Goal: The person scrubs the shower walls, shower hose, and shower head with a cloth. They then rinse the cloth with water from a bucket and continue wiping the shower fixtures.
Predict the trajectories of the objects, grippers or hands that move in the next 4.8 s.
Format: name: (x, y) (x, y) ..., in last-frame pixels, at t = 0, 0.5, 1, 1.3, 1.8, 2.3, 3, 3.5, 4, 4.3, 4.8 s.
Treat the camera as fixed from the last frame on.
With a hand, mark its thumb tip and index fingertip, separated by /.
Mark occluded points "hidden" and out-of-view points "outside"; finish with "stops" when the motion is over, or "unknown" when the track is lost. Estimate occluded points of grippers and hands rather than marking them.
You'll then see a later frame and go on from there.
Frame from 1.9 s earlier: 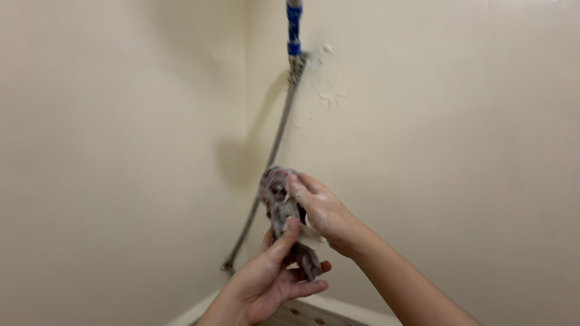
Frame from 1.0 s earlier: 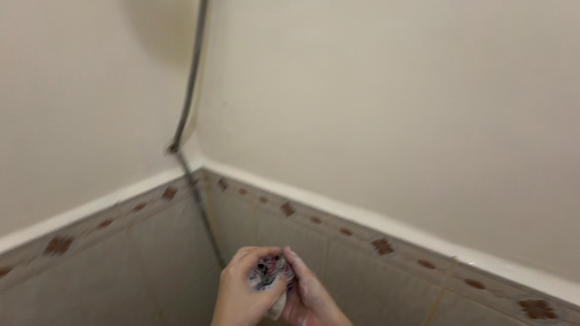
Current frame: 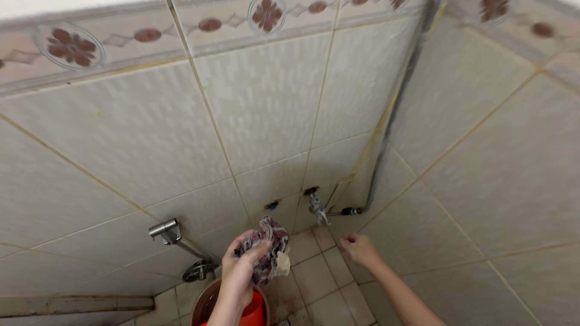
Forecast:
striped patterned cloth: (267, 250) (266, 241) (281, 242) (288, 235) (288, 234) (338, 258) (356, 256) (357, 255) (347, 234) (328, 224) (319, 222)
chrome faucet lever: (323, 216) (323, 216) (320, 210) (323, 198) (323, 198) (323, 198) (323, 198) (323, 198) (323, 198) (320, 198) (313, 198)
left hand: (267, 242)/(255, 232) (265, 233)/(257, 229) (281, 235)/(274, 233) (288, 228)/(281, 226) (289, 229)/(283, 225) (337, 259)/(334, 249) (331, 216)/(335, 211) (336, 208)/(336, 211) (333, 208)/(331, 212) (312, 225)/(312, 225) (298, 225)/(301, 227)
right hand: (342, 239)/(342, 239) (333, 229)/(340, 224) (336, 228)/(334, 224) (333, 224)/(330, 218) (313, 211)/(318, 223) (339, 246)/(336, 246) (354, 243)/(354, 238) (353, 242)/(355, 237) (340, 235)/(341, 214) (325, 235)/(324, 215) (319, 226)/(323, 214)

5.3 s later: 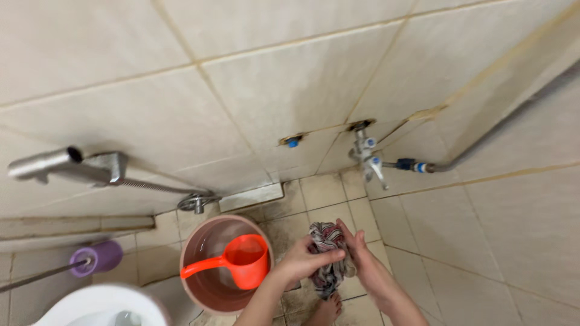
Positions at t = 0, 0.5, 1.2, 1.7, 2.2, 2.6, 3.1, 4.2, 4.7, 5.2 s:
striped patterned cloth: (329, 256) (211, 279) (191, 305) (199, 303) (235, 298) (255, 274) (272, 250) (315, 187) (313, 189) (326, 196)
orange plastic water dipper: (246, 260) (246, 260) (263, 263) (285, 304) outside outside (396, 221) (420, 189) (424, 200) (412, 237)
left hand: (342, 254)/(331, 245) (212, 267)/(218, 265) (189, 297)/(195, 280) (196, 288)/(201, 267) (236, 285)/(238, 265) (254, 259)/(250, 243) (273, 231)/(263, 227) (323, 167)/(311, 168) (321, 168)/(306, 171) (336, 176)/(325, 175)
right hand: (361, 232)/(340, 225) (238, 268)/(229, 269) (254, 294)/(259, 292) (273, 298)/(270, 311) outside outside (409, 253)/(407, 274) (411, 210)/(424, 233) (417, 221)/(428, 243) (422, 240)/(424, 257)

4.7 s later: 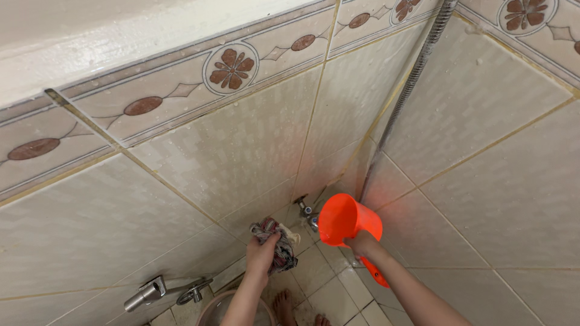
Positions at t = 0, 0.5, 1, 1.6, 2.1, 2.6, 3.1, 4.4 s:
striped patterned cloth: (276, 245) (284, 246) (304, 238) (317, 213) (308, 262) (295, 261) (279, 266) (330, 259)
orange plastic water dipper: (348, 222) (350, 248) (362, 246) (397, 214) (394, 298) (466, 197) outside (525, 278)
left hand: (277, 233)/(270, 234) (286, 234)/(281, 233) (307, 227)/(299, 224) (320, 199)/(310, 192) (310, 248)/(299, 237) (295, 250)/(287, 236) (280, 253)/(277, 240) (367, 229)/(335, 181)
right hand: (344, 238)/(354, 250) (351, 249)/(355, 259) (365, 254)/(363, 263) (409, 236)/(403, 241) (397, 302)/(397, 308) (493, 216)/(478, 227) outside outside/(579, 258)

